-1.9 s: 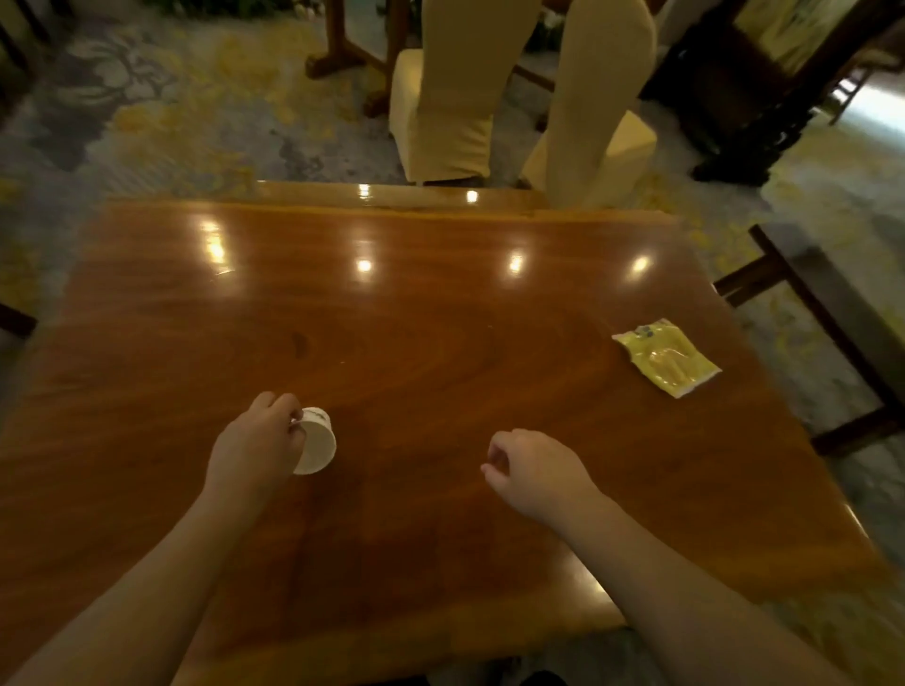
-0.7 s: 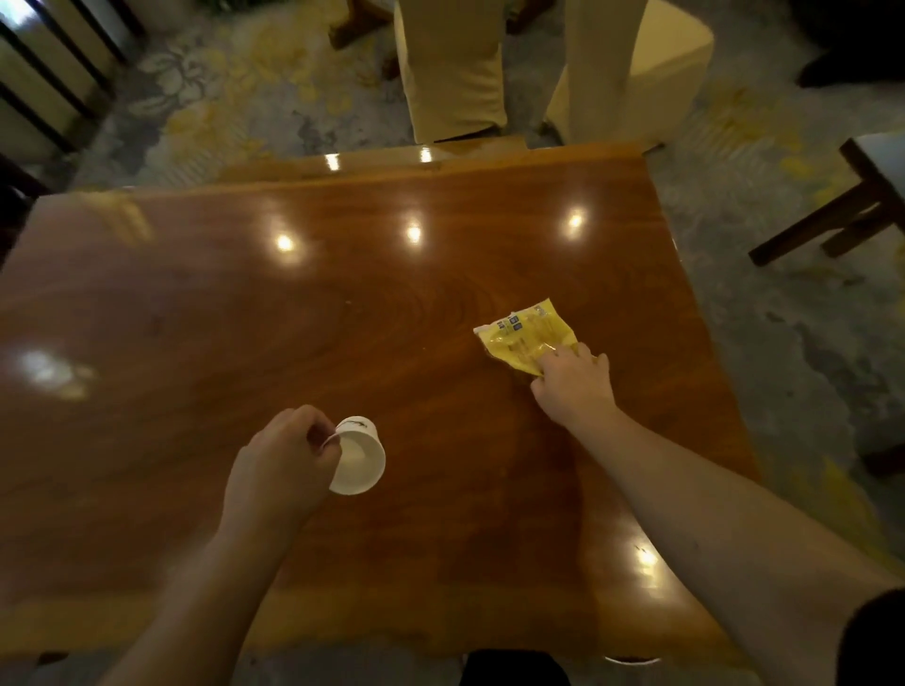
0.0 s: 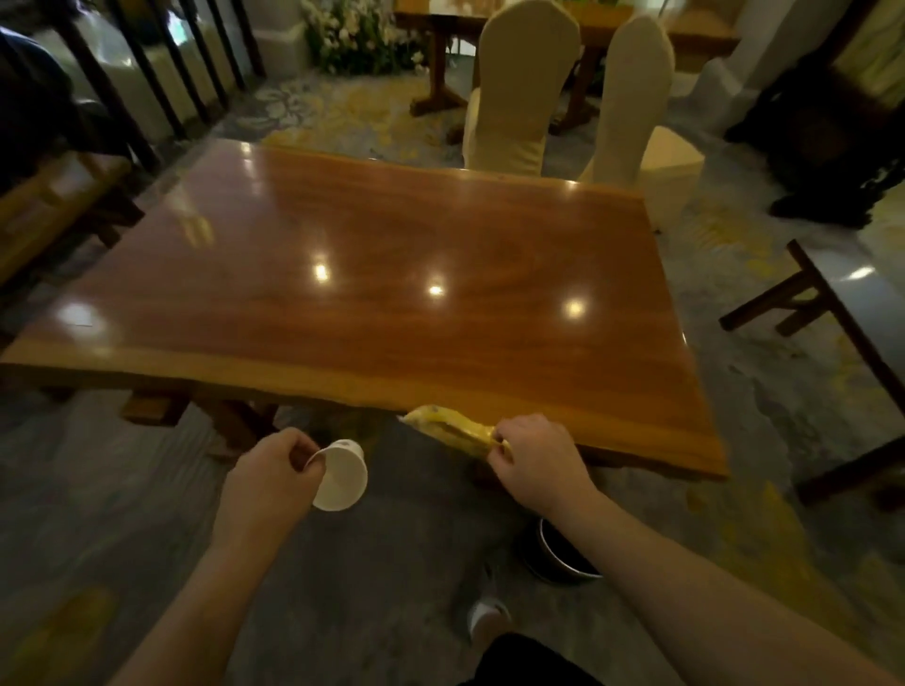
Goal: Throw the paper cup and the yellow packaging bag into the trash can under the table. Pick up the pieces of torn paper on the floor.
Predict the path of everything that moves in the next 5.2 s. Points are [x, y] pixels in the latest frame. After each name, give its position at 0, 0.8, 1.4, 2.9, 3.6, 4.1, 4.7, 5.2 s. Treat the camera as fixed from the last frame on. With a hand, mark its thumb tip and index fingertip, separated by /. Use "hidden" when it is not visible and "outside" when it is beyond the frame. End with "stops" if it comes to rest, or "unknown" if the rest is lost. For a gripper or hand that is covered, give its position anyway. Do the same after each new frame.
white paper cup: [338, 475] [574, 549] [588, 532] hidden hidden hidden hidden hidden
yellow packaging bag: [452, 429] [638, 553] [636, 536] hidden hidden hidden hidden hidden
left hand: [326, 459]/[319, 453] [558, 542]/[556, 535] [578, 533]/[574, 528] outside outside outside outside [41, 227]/[42, 231]
right hand: [490, 447]/[492, 446] [679, 580]/[672, 579] [666, 554]/[661, 556] outside outside outside outside [98, 258]/[110, 266]

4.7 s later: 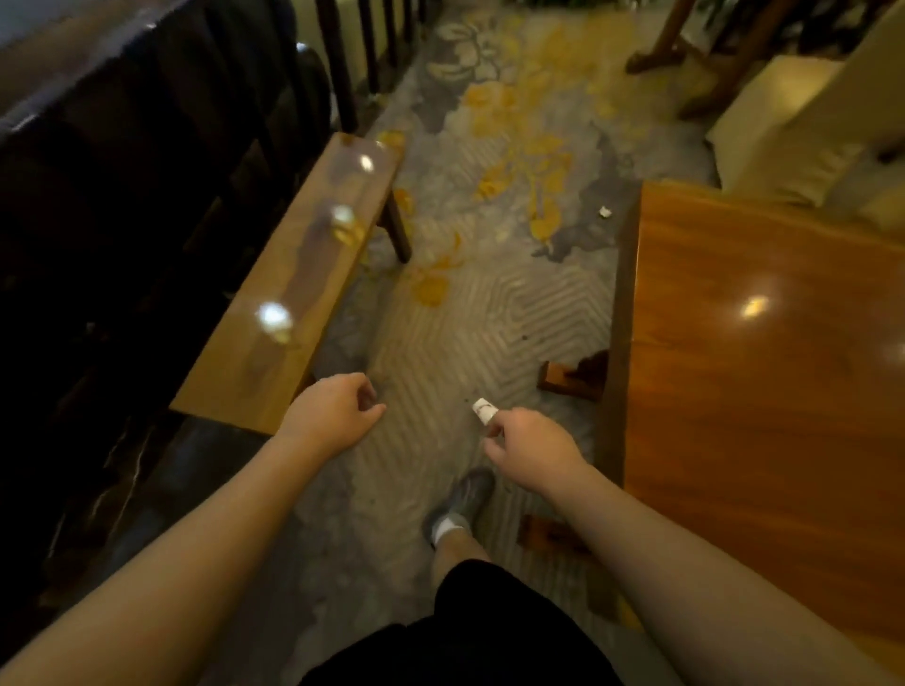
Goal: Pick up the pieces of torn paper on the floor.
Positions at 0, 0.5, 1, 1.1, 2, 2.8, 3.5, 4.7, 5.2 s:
white paper cup with red print: [485, 410] [485, 410] [485, 410] [483, 407] [489, 317] [568, 93] [675, 83] [636, 220] [711, 139]
crumpled white paper scrap: [605, 212] [605, 212] [605, 212] [605, 212] [605, 212] [605, 212] [605, 212] [607, 210] [674, 110]
left hand: [387, 410]/[374, 409] [453, 307]/[444, 308] [461, 344]/[456, 342] [456, 357]/[454, 351] [444, 309]/[440, 309] [531, 59]/[524, 61] [648, 65]/[642, 69] [608, 210]/[605, 211] [672, 116]/[671, 111]
right hand: [484, 441]/[489, 439] [504, 348]/[509, 355] [483, 393]/[498, 391] [477, 404]/[493, 398] [476, 304]/[492, 307] [557, 72]/[578, 75] [668, 58]/[688, 67] [636, 205]/[647, 213] [707, 114]/[724, 126]

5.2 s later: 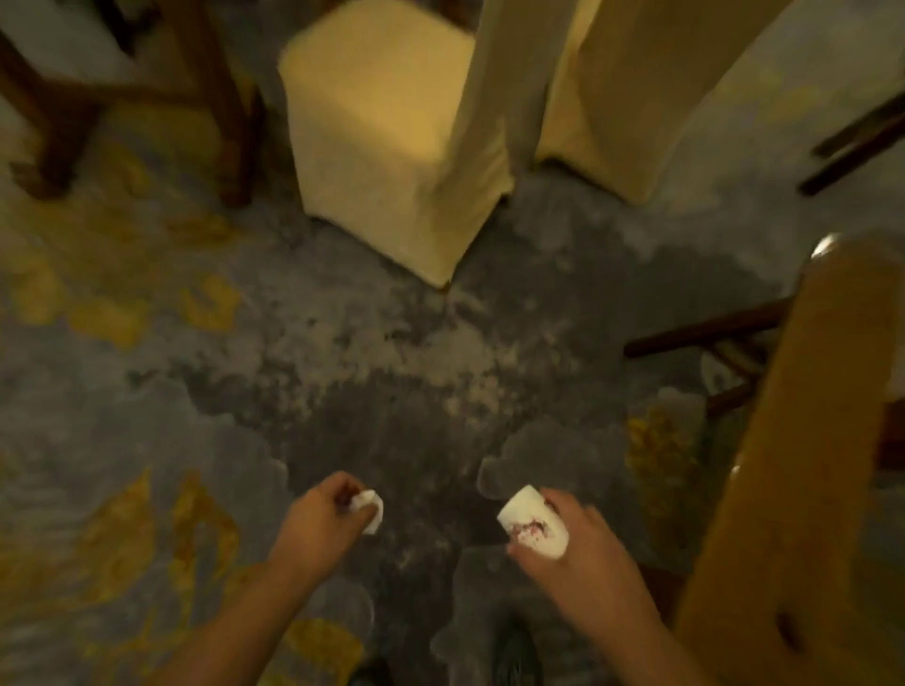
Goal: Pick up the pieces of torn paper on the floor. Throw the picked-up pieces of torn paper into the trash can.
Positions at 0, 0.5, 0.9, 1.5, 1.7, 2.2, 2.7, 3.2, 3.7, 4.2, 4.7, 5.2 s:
white paper cup with red print: [533, 522] [865, 483] outside outside outside outside outside outside outside outside outside outside
crumpled white paper scrap: [368, 509] [470, 301] outside outside outside outside outside outside outside outside outside outside
left hand: [374, 510]/[362, 512] [488, 316]/[453, 309] outside outside outside outside outside outside outside outside outside outside
right hand: [505, 549]/[534, 491] [825, 537]/[881, 426] outside outside outside outside outside outside outside outside outside outside

